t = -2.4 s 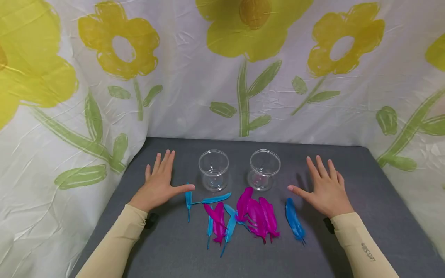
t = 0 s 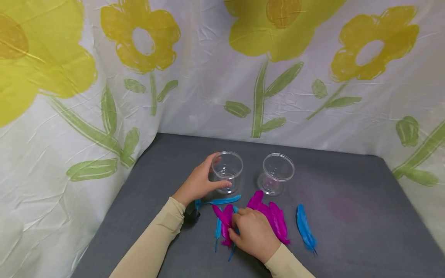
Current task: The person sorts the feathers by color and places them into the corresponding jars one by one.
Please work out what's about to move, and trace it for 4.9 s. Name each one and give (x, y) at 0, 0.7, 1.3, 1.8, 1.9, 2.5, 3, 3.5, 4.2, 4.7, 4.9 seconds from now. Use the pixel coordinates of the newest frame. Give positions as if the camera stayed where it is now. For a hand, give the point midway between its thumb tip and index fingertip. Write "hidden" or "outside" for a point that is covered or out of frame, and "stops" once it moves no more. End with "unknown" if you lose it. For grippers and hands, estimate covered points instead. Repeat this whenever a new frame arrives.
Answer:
slim magenta feather: (221, 215) (221, 213) (235, 203) (240, 177) (237, 175) (229, 169) (223, 182) stops
right hand: (229, 230) (232, 226) (245, 216) (252, 191) (249, 186) (239, 176) (234, 175) (233, 194) (224, 242) stops

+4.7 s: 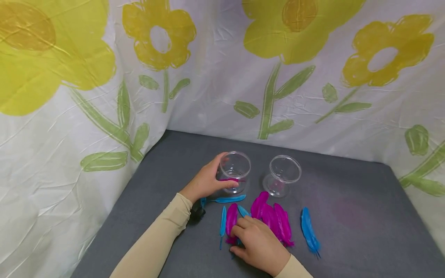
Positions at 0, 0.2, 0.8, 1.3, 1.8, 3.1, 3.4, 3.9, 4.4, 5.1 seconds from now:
magenta feather: (232, 221) (232, 221) (232, 220) (232, 219) (237, 215) (244, 178) (240, 173) (236, 170) (235, 171) (235, 176)
right hand: (228, 244) (228, 243) (230, 242) (232, 236) (239, 226) (249, 188) (243, 181) (237, 176) (234, 175) (249, 186)

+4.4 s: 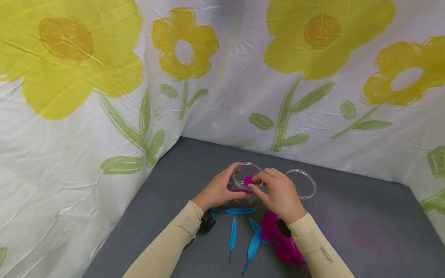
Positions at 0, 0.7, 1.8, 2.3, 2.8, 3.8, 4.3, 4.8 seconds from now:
broad magenta feather: (268, 222) (268, 222) (268, 222) (280, 222) stops
right hand: (248, 185) (262, 197) (264, 234) stops

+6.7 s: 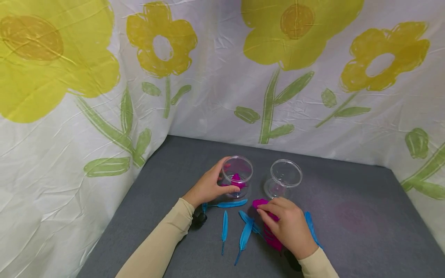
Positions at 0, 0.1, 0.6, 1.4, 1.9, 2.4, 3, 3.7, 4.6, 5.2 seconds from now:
broad magenta feather: (260, 204) (260, 203) (263, 186) (242, 170) (234, 170) (232, 179) (233, 182) hidden hidden hidden
right hand: (254, 211) (255, 210) (257, 194) (240, 177) (231, 177) (230, 177) (240, 185) (269, 232) (274, 253) (277, 256)

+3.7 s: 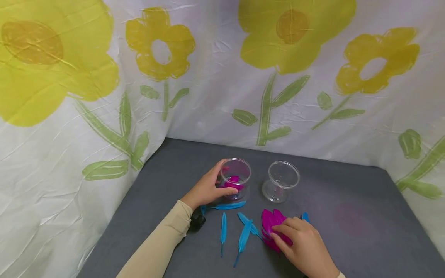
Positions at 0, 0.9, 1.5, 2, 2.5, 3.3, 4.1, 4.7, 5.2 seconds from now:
wide magenta feather: (269, 227) (269, 227) (270, 230) (268, 231) (267, 232) (270, 212) (256, 191) (247, 174) (235, 172)
right hand: (268, 233) (273, 255) (276, 257) (275, 260) (278, 258) (281, 237) (269, 205) (258, 178) (245, 175)

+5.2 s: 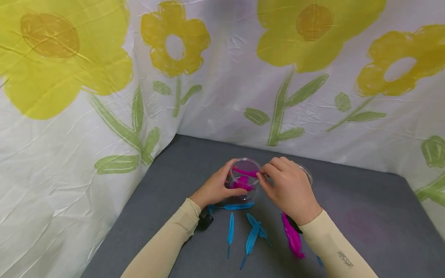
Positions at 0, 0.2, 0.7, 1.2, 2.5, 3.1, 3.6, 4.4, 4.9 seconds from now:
wide magenta feather: (245, 172) (244, 172) (242, 182) stops
long magenta feather: (292, 236) (292, 236) (292, 236) (292, 236) (298, 233) (296, 230) (288, 218) (271, 194) (262, 180)
right hand: (257, 176) (253, 175) (245, 175) (259, 188) (297, 258) (298, 250) (293, 238) (279, 212) (275, 194)

